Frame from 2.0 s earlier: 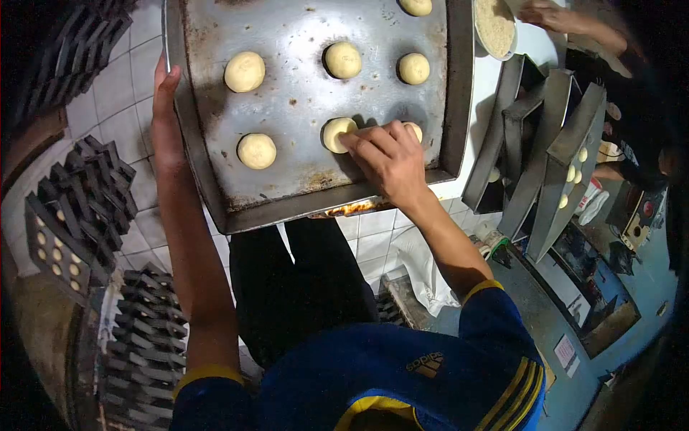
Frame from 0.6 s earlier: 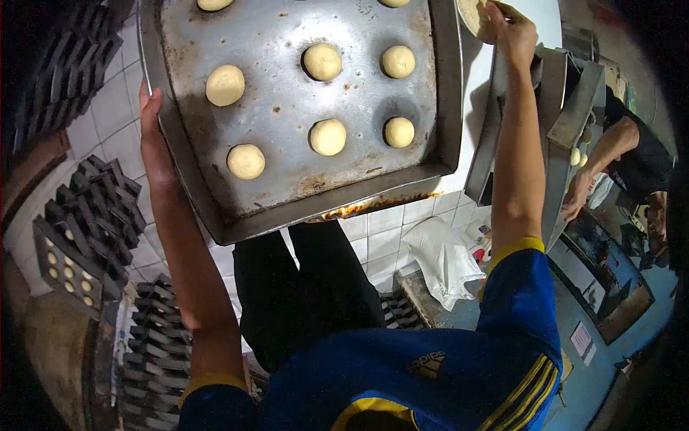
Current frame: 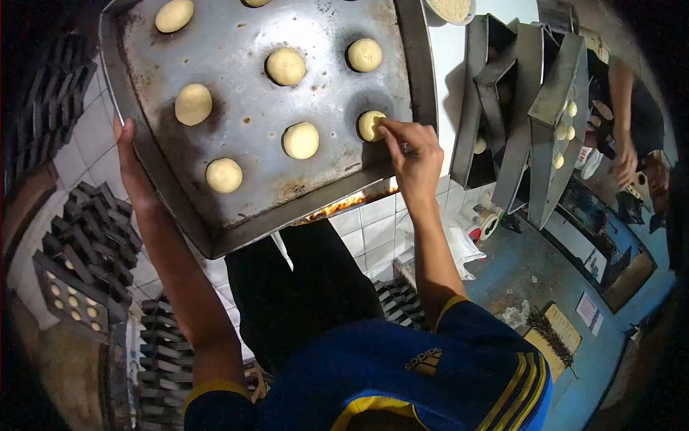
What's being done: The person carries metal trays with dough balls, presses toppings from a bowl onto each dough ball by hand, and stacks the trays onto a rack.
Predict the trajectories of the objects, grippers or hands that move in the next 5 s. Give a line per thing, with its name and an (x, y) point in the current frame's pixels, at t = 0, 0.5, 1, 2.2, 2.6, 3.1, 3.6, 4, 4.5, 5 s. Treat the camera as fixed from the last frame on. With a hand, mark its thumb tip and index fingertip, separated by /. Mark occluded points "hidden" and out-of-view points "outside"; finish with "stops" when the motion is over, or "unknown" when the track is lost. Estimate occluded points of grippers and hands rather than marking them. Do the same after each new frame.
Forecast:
metal tray with dough balls: (274, 92) (275, 89) (273, 88) (85, 254) (66, 259) (64, 252) stops
metal tray with dough balls: hidden hidden hidden outside outside outside outside outside (102, 343) outside
left hand: (126, 119)/(134, 100) (125, 119)/(132, 101) (128, 121)/(133, 102) (146, 325)/(140, 312) (103, 302)/(100, 296) (134, 374)/(134, 372) outside/(212, 428) (232, 430)/(229, 430) (201, 389)/(194, 381) (198, 171)/(176, 138)
right hand: (387, 134)/(389, 123) (363, 159)/(394, 119) (353, 147)/(388, 107) (187, 15)/outside (38, 267)/(42, 211) (48, 236)/(51, 183) (25, 252)/(34, 222) (23, 248)/(34, 218) (20, 245)/(42, 220) (479, 29)/(451, 24)

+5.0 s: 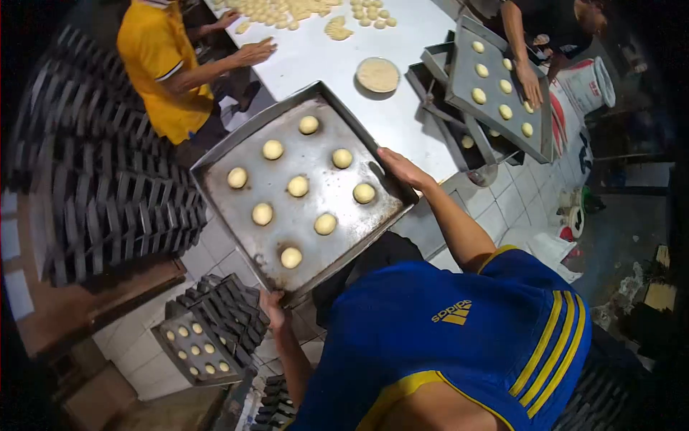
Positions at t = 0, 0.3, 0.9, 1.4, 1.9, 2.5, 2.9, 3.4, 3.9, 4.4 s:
metal tray with dough balls: (300, 191) (324, 169) (327, 170) (329, 166) stops
left hand: (276, 295)/(264, 281) (293, 259)/(288, 243) (310, 242)/(301, 238) (288, 231)/(301, 231) stops
right hand: (375, 155)/(371, 156) (393, 143)/(392, 144) (363, 71)/(366, 70) (366, 73)/(368, 72) (330, 102)/(330, 99) (333, 106)/(333, 95) (367, 77)/(367, 76) (331, 94)/(332, 94) (300, 129)/(299, 126) (350, 76)/(353, 67)

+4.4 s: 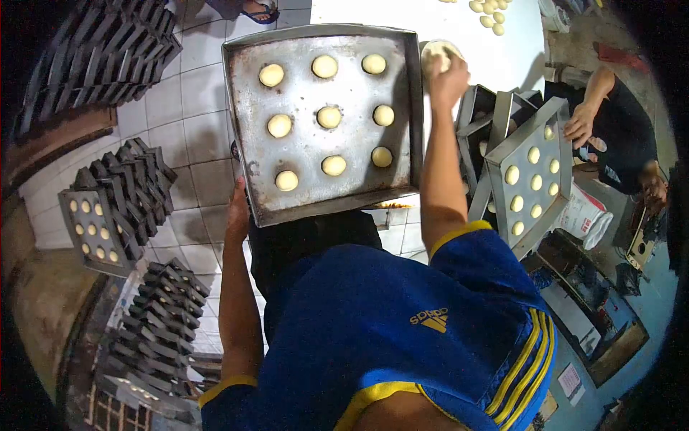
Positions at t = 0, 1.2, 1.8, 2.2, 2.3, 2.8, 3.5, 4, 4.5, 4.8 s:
right hand: (431, 58)/(441, 51) (267, 74)/(266, 70) (294, 77)/(294, 58) (431, 66)/(436, 64) (430, 68)/(435, 66) (434, 65)/(435, 65) (278, 127)/(278, 122) (275, 145)/(268, 127) (283, 143)/(279, 111) (432, 56)/(445, 53)

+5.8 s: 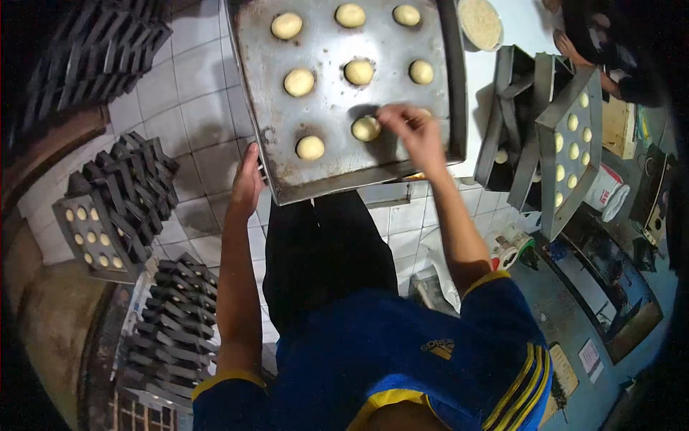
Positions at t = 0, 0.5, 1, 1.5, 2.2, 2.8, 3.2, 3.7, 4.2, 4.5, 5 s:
metal tray with dough balls: (353, 81) (343, 116) (342, 116) (344, 104) (352, 81) stops
left hand: (252, 146)/(268, 142) (252, 145)/(267, 139) (253, 143)/(268, 137) (255, 143)/(268, 132) (252, 136)/(265, 129) (246, 136)/(263, 133) (256, 133)/(263, 126) (255, 133)/(262, 127) stops
right hand: (389, 114)/(386, 109) (321, 160)/(313, 151) (324, 175)/(303, 148) (387, 79)/(381, 56) (491, 27)/(488, 32) (375, 74)/(372, 66) (360, 92)/(356, 70) (366, 82)/(372, 50) (483, 22)/(487, 23) (497, 28)/(497, 25) (432, 74)/(432, 68)

